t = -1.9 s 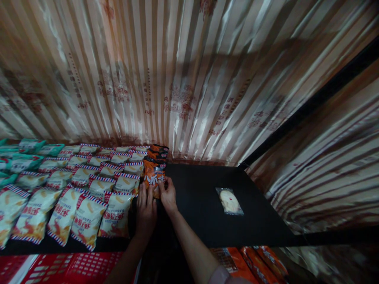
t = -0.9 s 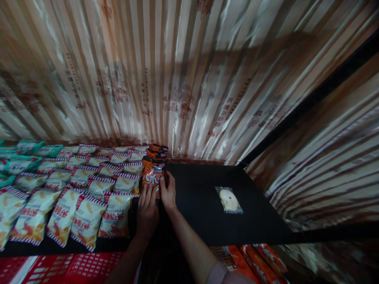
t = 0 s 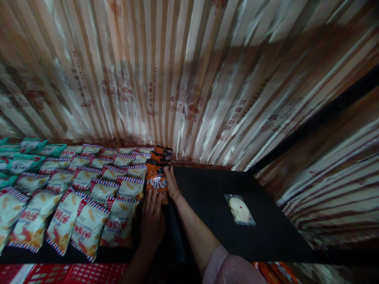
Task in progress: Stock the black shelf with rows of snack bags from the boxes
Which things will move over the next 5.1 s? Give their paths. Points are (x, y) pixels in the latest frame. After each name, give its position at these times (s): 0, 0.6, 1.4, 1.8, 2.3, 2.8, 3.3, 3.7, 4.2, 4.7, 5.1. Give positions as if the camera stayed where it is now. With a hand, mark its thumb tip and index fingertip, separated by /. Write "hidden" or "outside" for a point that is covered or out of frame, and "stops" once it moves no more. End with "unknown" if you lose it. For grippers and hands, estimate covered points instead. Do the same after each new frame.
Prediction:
left hand: (157, 210)/(162, 194) (156, 209)/(159, 193) (155, 209)/(156, 191) (154, 209)/(155, 191) (154, 208)/(154, 191) (154, 209)/(155, 191) (154, 208)/(155, 191) (154, 208)/(154, 191) (154, 208)/(154, 191) (155, 210)/(155, 192) (157, 213)/(160, 196)
right hand: (166, 168)/(167, 162) (164, 168)/(165, 162) (161, 167)/(162, 161) (161, 167)/(163, 161) (161, 167)/(163, 160) (161, 167)/(163, 159) (160, 167)/(162, 160) (160, 167)/(161, 160) (161, 170)/(164, 162) (164, 179)/(167, 171) (168, 193)/(169, 182)

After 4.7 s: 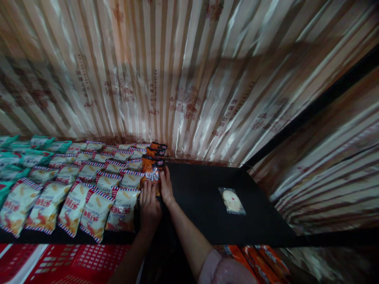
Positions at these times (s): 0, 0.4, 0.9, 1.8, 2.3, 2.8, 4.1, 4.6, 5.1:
orange snack bag: hidden hidden hidden (275, 268) (263, 264) (261, 268) (259, 268) (237, 272) (232, 271)
red basket of orange snack packs: (252, 263) (252, 263) (252, 263) (252, 263) (252, 263) outside outside outside outside
left hand: (155, 199)/(155, 183) (157, 202)/(160, 186) (172, 216)/(173, 199) outside/(250, 268) outside/(242, 274) outside outside unknown
right hand: (163, 172)/(166, 166) (166, 183)/(168, 176) (172, 196)/(172, 187) (273, 264)/(264, 252) (273, 268)/(273, 258) (268, 276)/(265, 264) (266, 280)/(260, 267) (243, 279)/(236, 265) (247, 283)/(239, 263)

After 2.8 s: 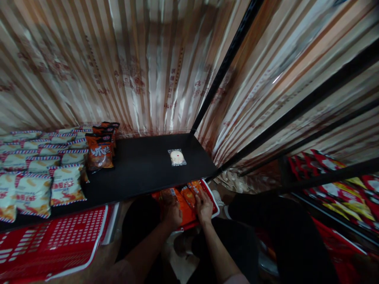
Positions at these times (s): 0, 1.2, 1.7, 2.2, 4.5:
orange snack bag: (195, 192) (194, 193) (178, 199) (173, 199) (160, 220)
red basket of orange snack packs: (185, 206) (182, 215) (171, 217) (160, 220) (165, 214)
left hand: (179, 212)/(181, 209) (167, 240)/(169, 237) unknown
right hand: (198, 195)/(199, 190) (197, 198)/(197, 193) (180, 201)/(179, 196) (181, 202)/(178, 194) (166, 220)/(167, 209)

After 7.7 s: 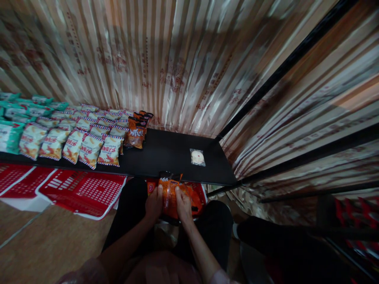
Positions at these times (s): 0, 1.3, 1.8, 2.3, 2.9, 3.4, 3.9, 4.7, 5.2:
orange snack bag: (169, 194) (171, 195) (167, 193) (163, 194) (161, 189) (159, 185) (157, 184) (153, 191) (152, 192)
left hand: (159, 188)/(164, 191) (160, 185)/(162, 184) (156, 185)/(162, 189) unknown
right hand: (177, 188)/(172, 197) (182, 186)/(177, 199) (177, 187)/(171, 186) (171, 190)/(169, 187) (167, 191)/(165, 186) (168, 190)/(172, 182) (163, 202)/(164, 187) (157, 211)/(160, 191) (155, 214)/(154, 197)

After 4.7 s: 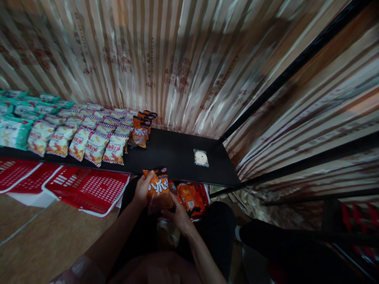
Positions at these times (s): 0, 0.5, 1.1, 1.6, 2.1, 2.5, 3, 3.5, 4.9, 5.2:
orange snack bag: (158, 190) (157, 191) (157, 185) (154, 179) (150, 173) (151, 166) (150, 161) (150, 155) (143, 142) (144, 140)
right hand: (162, 210)/(165, 191) (160, 213)/(159, 196) (159, 196)/(156, 188) (154, 188)/(152, 182) (149, 181)/(150, 177) (150, 175)/(151, 171) (149, 169)/(149, 166) (145, 167)/(148, 161) (141, 152)/(143, 147) (142, 151)/(144, 145)

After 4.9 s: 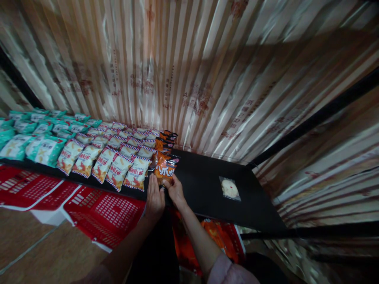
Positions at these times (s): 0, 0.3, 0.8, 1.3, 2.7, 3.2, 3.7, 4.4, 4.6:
orange snack bag: (166, 168) (166, 165) (163, 163) (163, 162) (161, 164) (161, 164) (161, 163) (162, 160) (161, 160)
right hand: (163, 180)/(165, 173) (164, 178)/(165, 171) (162, 174)/(164, 168) (161, 173)/(165, 165) (161, 172)/(168, 163) (161, 171)/(168, 164) (161, 171)/(167, 164) stops

